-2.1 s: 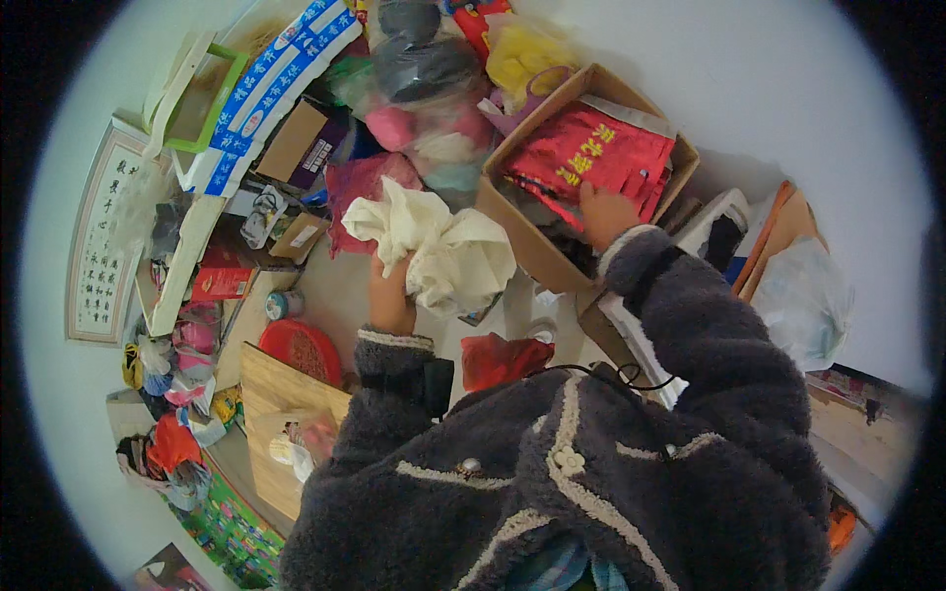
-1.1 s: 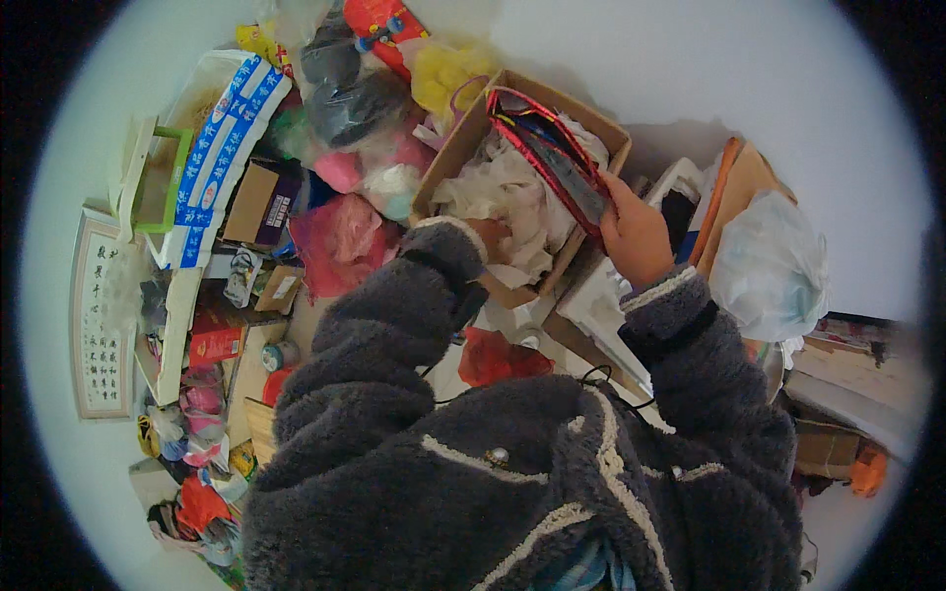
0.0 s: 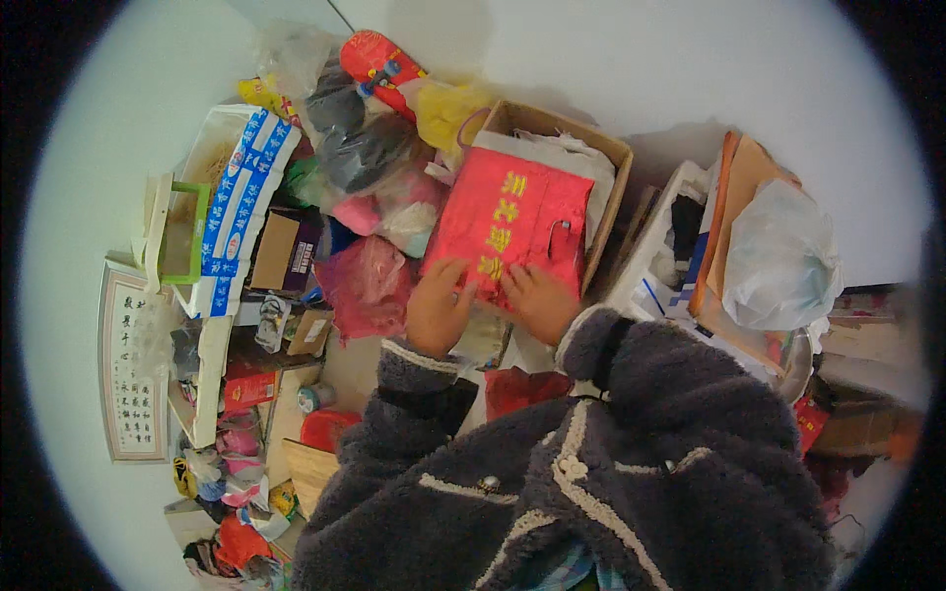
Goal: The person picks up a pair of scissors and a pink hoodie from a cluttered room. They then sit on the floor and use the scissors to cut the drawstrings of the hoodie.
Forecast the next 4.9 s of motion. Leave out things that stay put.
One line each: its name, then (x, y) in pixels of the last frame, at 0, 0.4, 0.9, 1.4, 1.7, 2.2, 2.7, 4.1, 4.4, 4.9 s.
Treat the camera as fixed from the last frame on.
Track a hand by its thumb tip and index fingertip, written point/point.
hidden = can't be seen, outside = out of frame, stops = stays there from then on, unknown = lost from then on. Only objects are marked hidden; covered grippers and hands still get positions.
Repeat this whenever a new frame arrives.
stack of red bags with yellow characters: (510, 222) (531, 175) (534, 193) (542, 194) (550, 199) (533, 197) (539, 186) hidden hidden hidden
left hand: (466, 280)/(459, 263) (452, 257)/(442, 237) (498, 273)/(496, 259) (491, 280)/(492, 265) (559, 212)/(553, 160) (540, 216)/(539, 182) (530, 170)/(530, 152) (739, 501)/(747, 497) (759, 513)/(764, 509) (759, 538)/(759, 534)
right hand: (521, 304)/(507, 278) (558, 252)/(539, 221) (529, 266)/(519, 245) (545, 279)/(538, 257) (620, 361)/(613, 346) (720, 414)/(720, 400) (767, 481)/(770, 468) outside outside outside

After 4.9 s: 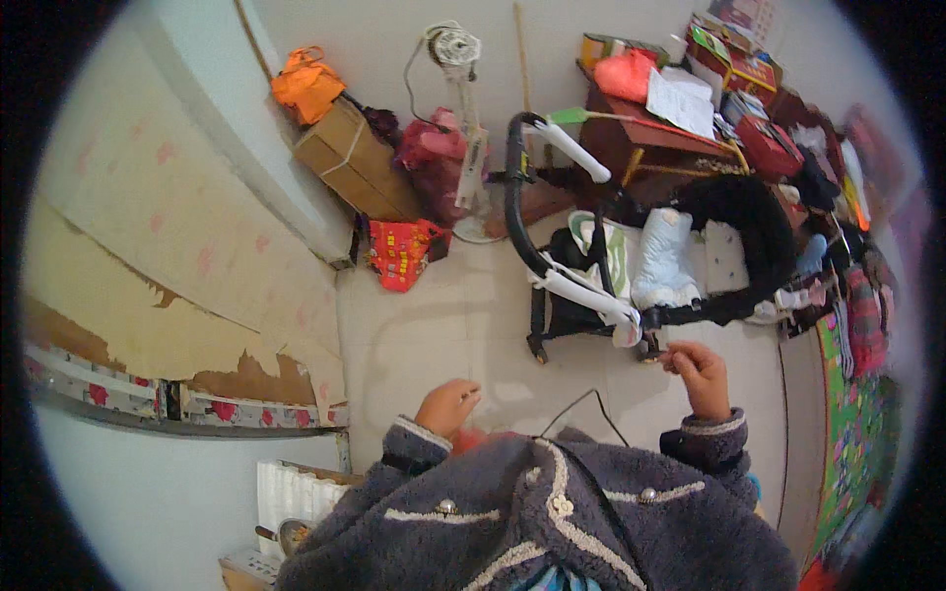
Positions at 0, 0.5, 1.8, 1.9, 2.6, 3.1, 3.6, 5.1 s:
black baby stroller: (653, 263) (653, 263) (653, 263) (665, 264) (658, 262) (657, 261) (659, 264) (673, 246)
green fly swatter with red handle: (636, 121) (636, 121) (636, 121) (636, 121) (636, 121) (636, 121) hidden (566, 124)
left hand: (474, 395)/(474, 386) (537, 384)/(535, 375) (530, 270)/(515, 248) (528, 271)/(510, 248) (526, 246)/(519, 238) (520, 229)/(528, 241) (542, 274)/(549, 279) (526, 132)/(527, 128)
right hand: (676, 355)/(668, 347) (746, 342)/(739, 332) (770, 387)/(760, 392) (756, 382)/(746, 385) (671, 369)/(665, 370) (658, 349)/(654, 348) (565, 290)/(584, 274) (599, 225)/(603, 234)

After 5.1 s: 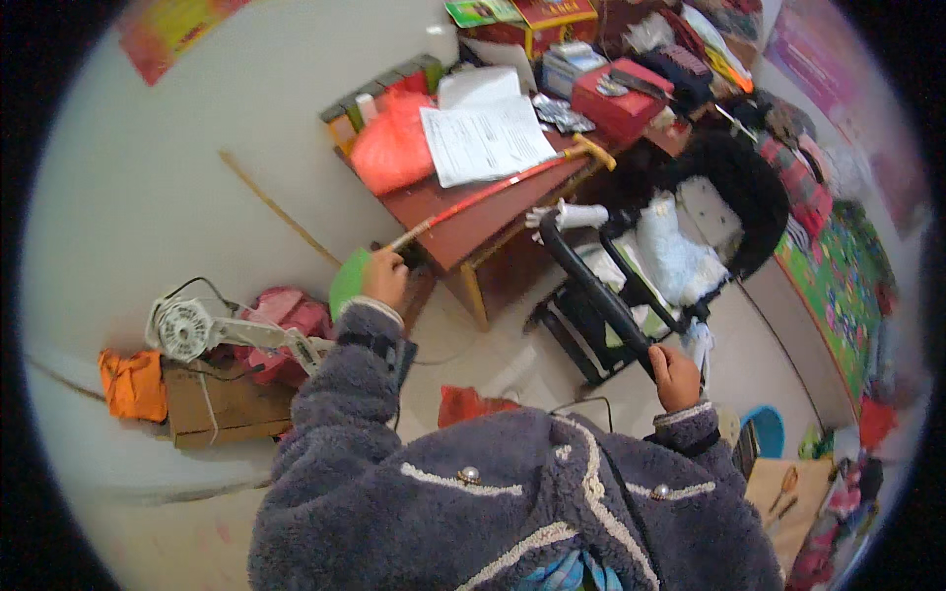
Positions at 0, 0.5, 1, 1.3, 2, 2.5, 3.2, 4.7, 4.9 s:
black baby stroller: (662, 266) (655, 255) (655, 253) (657, 254) (660, 250) stops
green fly swatter with red handle: (451, 211) (463, 227) (450, 220) (450, 222) (428, 154) (471, 119) (502, 149) stops
printed white paper sheet: (486, 140) (486, 140) (486, 140) (486, 140) (486, 140) (486, 140) (497, 138) (437, 95) (440, 96)
left hand: (402, 266)/(397, 258) (411, 255)/(406, 256) (398, 246)/(394, 244) (396, 256)/(392, 254) (377, 203)/(375, 197) (439, 140)/(437, 139) (471, 159)/(466, 150) (447, 132)/(436, 152) (487, 148)/(477, 154)
right hand: (656, 349)/(655, 350) (660, 363)/(661, 368) (662, 361)/(664, 366) (666, 351)/(668, 357) (673, 349)/(674, 355) (673, 351)/(674, 356) (677, 358)/(675, 363) stops

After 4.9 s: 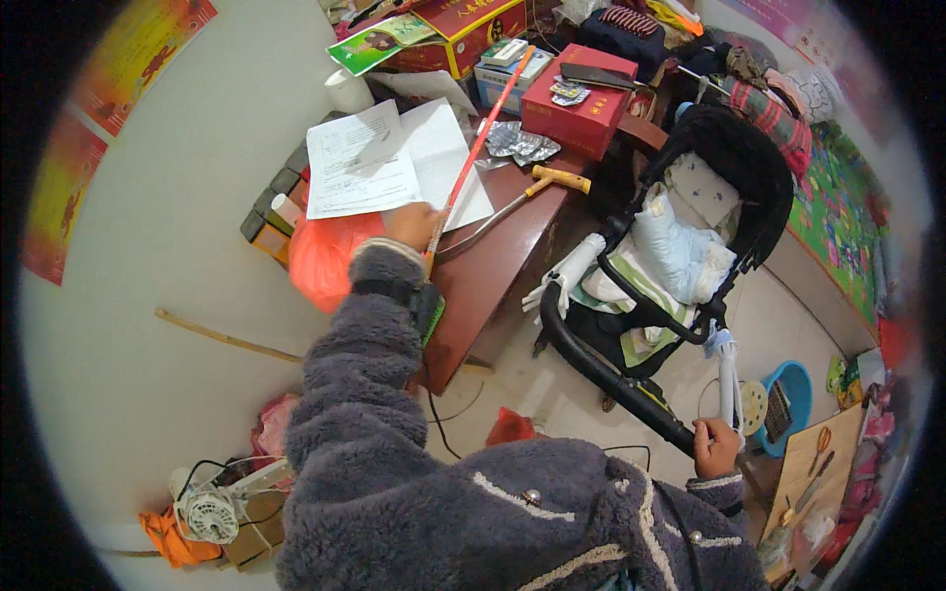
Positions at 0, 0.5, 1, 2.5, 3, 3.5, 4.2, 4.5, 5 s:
black baby stroller: (665, 269) (665, 267) (664, 267) (671, 249) stops
metal rod tool with yellow T-handle: (503, 213) (507, 213) (520, 158) (764, 531) outside outside outside outside (773, 586)
left hand: (438, 213)/(428, 219) (483, 235)/(477, 233) (493, 174)/(494, 184) (736, 502)/(739, 489) (769, 521)/(794, 524) (731, 568)/(746, 571) (753, 567)/(759, 566) (781, 540)/(785, 538) (792, 528)/(794, 522)
right hand: (701, 426)/(700, 425) (699, 426)/(699, 425) (700, 426)/(699, 425) (737, 555)/(731, 534) outside outside outside outside (762, 577)/(756, 578)

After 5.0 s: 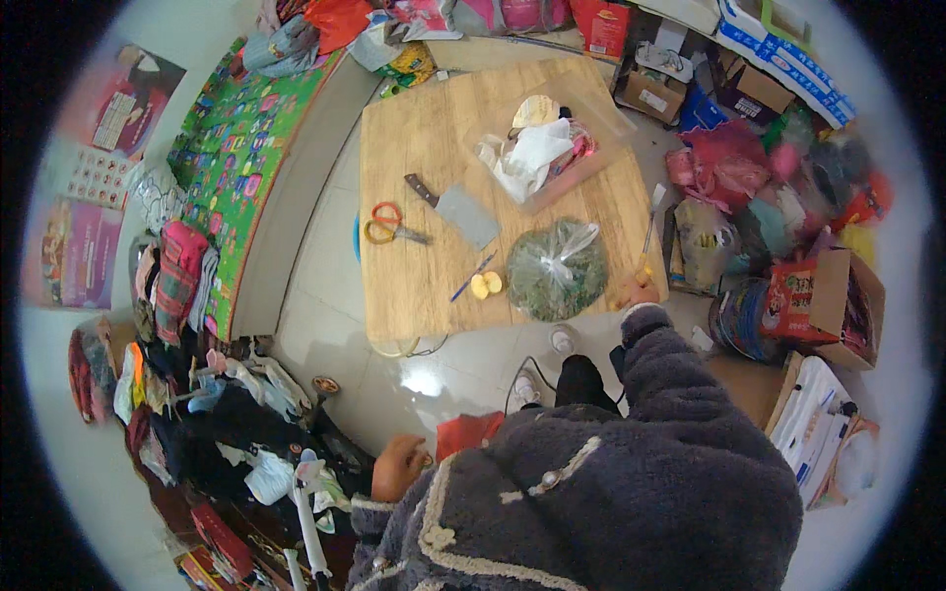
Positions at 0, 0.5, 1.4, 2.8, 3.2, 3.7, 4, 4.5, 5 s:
metal rod tool with yellow T-handle: (649, 236) (633, 220) hidden hidden hidden hidden hidden hidden hidden
left hand: (425, 453)/(422, 443) (467, 435)/(461, 420) (448, 498)/(441, 487) (341, 499)/(340, 493) (303, 472)/(303, 466) (258, 436)/(258, 432) (246, 419)/(249, 415) (206, 335)/(210, 333) (204, 266)/(209, 264)
right hand: (624, 272)/(627, 277) (618, 269)/(624, 271) (610, 270)/(621, 266) (93, 422)/(68, 411) (80, 394)/(62, 387) (97, 384)/(84, 376) (146, 321)/(143, 318) (165, 230)/(164, 231) (195, 171)/(197, 171)

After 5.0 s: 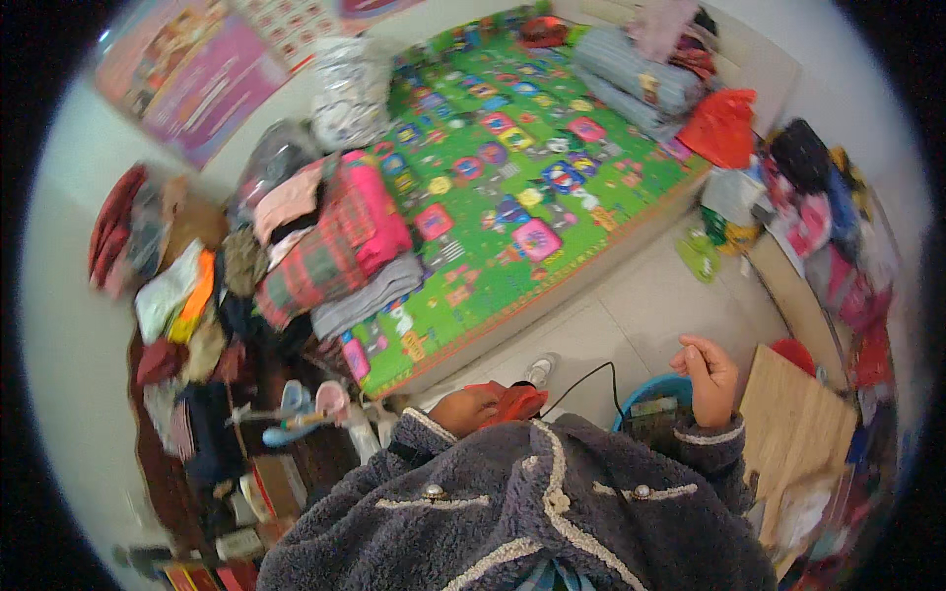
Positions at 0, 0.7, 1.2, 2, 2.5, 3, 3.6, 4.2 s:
left hand: (496, 412)/(496, 401) (573, 297)/(578, 294) (649, 308)/(653, 308) (694, 277)/(693, 278) (640, 280)/(636, 282) (644, 272)/(636, 272) (699, 253)/(698, 266) (693, 221)/(690, 232)
right hand: (692, 348)/(684, 338) (717, 365)/(714, 358) (735, 444)/(735, 435) (700, 434)/(701, 434) (631, 360)/(630, 363) (617, 310)/(618, 317) (657, 304)/(648, 315) (698, 299)/(699, 304)

